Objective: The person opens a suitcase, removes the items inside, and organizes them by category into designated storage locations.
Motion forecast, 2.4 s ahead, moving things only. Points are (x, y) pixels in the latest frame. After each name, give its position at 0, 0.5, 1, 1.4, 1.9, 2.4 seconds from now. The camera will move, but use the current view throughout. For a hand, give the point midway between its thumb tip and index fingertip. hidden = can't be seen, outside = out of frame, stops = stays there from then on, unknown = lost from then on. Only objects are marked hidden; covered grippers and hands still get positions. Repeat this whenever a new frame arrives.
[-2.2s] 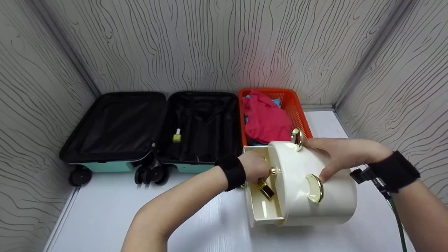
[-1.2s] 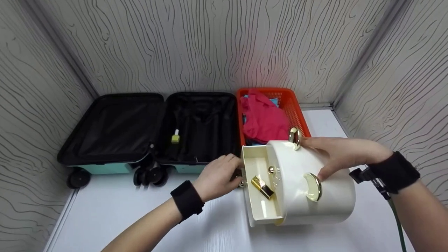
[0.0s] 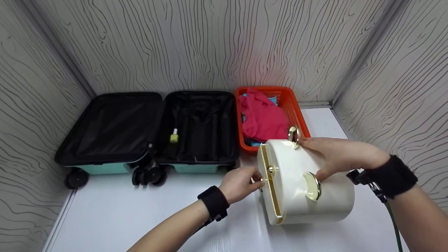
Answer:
left hand: (267, 189) (270, 191) (268, 195) (263, 196) (254, 196) (252, 198)
right hand: (307, 169) (310, 167) (310, 167) (311, 165) (315, 166) (317, 166)

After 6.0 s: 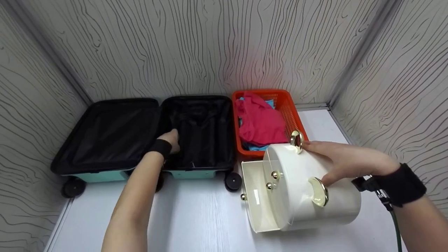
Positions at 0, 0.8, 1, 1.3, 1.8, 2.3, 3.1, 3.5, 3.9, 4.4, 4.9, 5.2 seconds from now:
yellow nail polish bottle: hidden (258, 188) (261, 196) (263, 201) (263, 203) (262, 203) (262, 203) hidden hidden hidden hidden hidden
left hand: (185, 144) (260, 194) (262, 202) (264, 207) (266, 209) (240, 198) (256, 204) (263, 204) (267, 203) (270, 203) (265, 197) (252, 176)
right hand: (315, 169) (314, 169) (314, 169) (315, 169) (314, 169) (313, 169) (314, 169) (314, 169) (314, 169) (314, 169) (310, 161) (303, 157)

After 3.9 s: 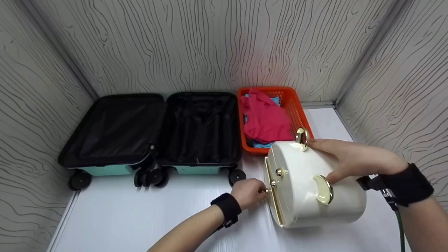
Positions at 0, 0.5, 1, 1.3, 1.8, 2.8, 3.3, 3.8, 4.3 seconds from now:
cream cosmetic organizer with gold knobs: (316, 185) (316, 184) (317, 184) (316, 184) (316, 184) (327, 187) (342, 184) (353, 165) hidden
left hand: (271, 201) (273, 200) (269, 194) (256, 173) (217, 136) (210, 133) unknown
right hand: (319, 167) (320, 168) (315, 159) (309, 155) (312, 156) (331, 153) (351, 148) (362, 138) unknown

